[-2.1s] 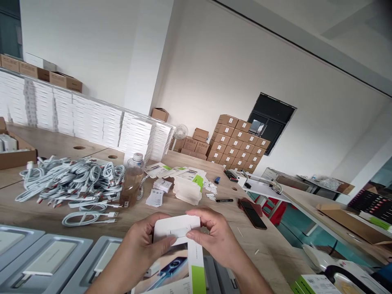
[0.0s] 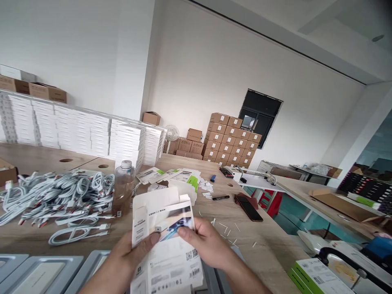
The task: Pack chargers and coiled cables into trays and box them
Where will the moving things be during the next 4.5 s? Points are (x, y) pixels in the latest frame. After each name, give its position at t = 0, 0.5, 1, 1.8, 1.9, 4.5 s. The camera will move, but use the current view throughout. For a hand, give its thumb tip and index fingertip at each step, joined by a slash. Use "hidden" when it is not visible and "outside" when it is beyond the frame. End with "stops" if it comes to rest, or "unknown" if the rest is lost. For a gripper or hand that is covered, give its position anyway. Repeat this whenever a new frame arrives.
white and green charger box: (167, 245) (167, 243) (167, 258) (173, 263) (172, 263) (130, 192)
left hand: (159, 230)/(166, 224) (152, 219)/(142, 198) (155, 228)/(156, 214) (166, 240)/(171, 227) (166, 239)/(170, 227) (104, 210)/(107, 198)
right hand: (181, 229)/(177, 237) (186, 221)/(187, 195) (193, 209)/(187, 209) (188, 220)/(188, 218) (186, 225)/(184, 220) (168, 191)/(167, 189)

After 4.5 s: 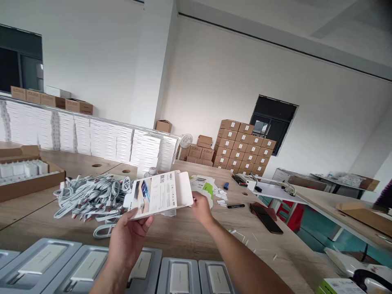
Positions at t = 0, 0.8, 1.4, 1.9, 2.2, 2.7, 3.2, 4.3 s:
white and green charger box: (159, 194) (198, 214) (195, 213) (213, 225) (206, 218) (210, 216) (229, 251) (223, 266)
grey tray with charger and cable: (216, 278) (216, 278) (262, 290) (236, 212) (229, 208) hidden hidden hidden
left hand: (140, 208)/(141, 199) (174, 227)/(175, 217) (174, 228)/(174, 215) (193, 241)/(185, 219) (189, 236)/(180, 215) (191, 236)/(183, 216) (200, 237)/(189, 216) (203, 247)/(206, 248)
right hand: (188, 196)/(186, 194) (253, 258)/(241, 235) outside/(246, 253) (245, 219)/(246, 198) (235, 218)/(240, 198) (231, 216)/(231, 200) (228, 237)/(225, 212) (218, 241)/(216, 247)

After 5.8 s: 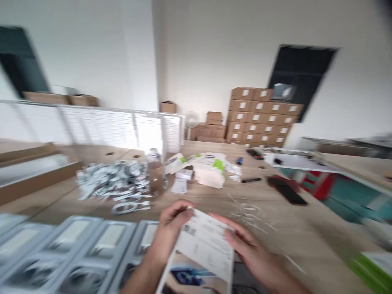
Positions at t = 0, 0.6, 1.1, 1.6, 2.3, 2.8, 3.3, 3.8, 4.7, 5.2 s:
white and green charger box: (199, 257) (209, 216) outside outside outside stops
white and green charger box: hidden hidden hidden hidden (204, 159) (194, 156) (189, 243) (204, 265) (223, 276) (218, 269)
left hand: (194, 212)/(195, 214) (192, 205)/(184, 203) unknown
right hand: (224, 232)/(212, 219) (207, 268)/(213, 204) outside outside (184, 171)/(178, 161) (200, 157)/(193, 157) (226, 219)/(217, 199) (221, 230)/(210, 221) (226, 248)/(221, 248) (246, 198)/(241, 197)

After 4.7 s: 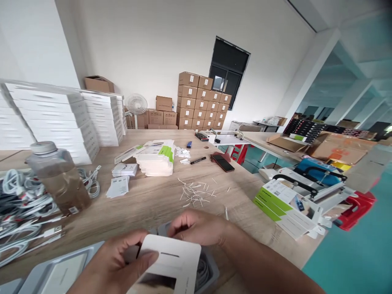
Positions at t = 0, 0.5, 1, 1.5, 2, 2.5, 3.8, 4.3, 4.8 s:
white and green charger box: (168, 274) (162, 272) (162, 267) (149, 277) (152, 290) (151, 288) (150, 280) (155, 275) (151, 271)
small white hang tab: hidden hidden hidden hidden (153, 235) (155, 235) (152, 228) (154, 222) (150, 232)
left hand: (162, 254)/(155, 262) (158, 244)/(154, 256) (153, 246)/(157, 252) (137, 243)/(144, 249) (148, 239)/(150, 261) (151, 244)/(146, 264) (148, 232)/(136, 257) (147, 232)/(147, 219) (137, 229)/(148, 220)
right hand: (170, 244)/(166, 246) (194, 180)/(189, 180) (174, 171)/(175, 167) (161, 209)/(153, 210) (159, 233)/(152, 220) (162, 225)/(153, 223) (197, 193)/(190, 194) (171, 213)/(165, 216) (168, 230)/(151, 236)

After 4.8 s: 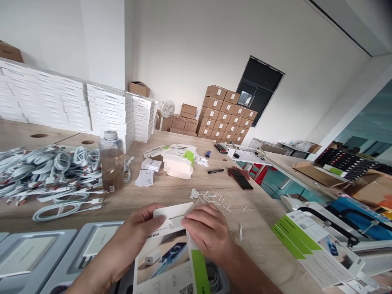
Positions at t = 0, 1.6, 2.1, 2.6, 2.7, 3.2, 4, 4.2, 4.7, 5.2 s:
white and green charger box: (170, 257) (181, 256) (172, 234) (175, 227) (176, 225) (178, 227) (182, 250) stops
left hand: (170, 215)/(176, 211) (177, 217)/(175, 199) unknown
right hand: (192, 225)/(178, 225) (195, 216)/(196, 211) (202, 208)/(203, 196) (209, 209)/(202, 194) (203, 210)/(193, 210) (201, 207)/(193, 195) (199, 209)/(195, 204) (199, 211)/(197, 212) (196, 215)/(195, 218) (197, 219)/(195, 225)

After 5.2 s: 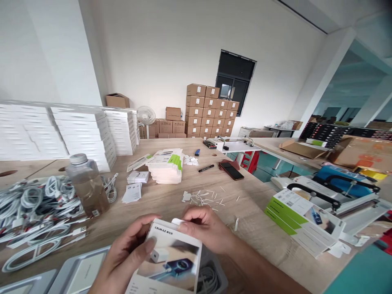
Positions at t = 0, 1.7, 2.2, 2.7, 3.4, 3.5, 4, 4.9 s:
white and green charger box: (168, 263) hidden (86, 196) (101, 197) (154, 207) (150, 206) (128, 199) (167, 212)
grey tray with charger and cable: (210, 268) (210, 268) (210, 268) (210, 268) (210, 268) (210, 268) (195, 267) (202, 191)
right hand: (180, 226)/(180, 233) (175, 206)/(171, 211) unknown

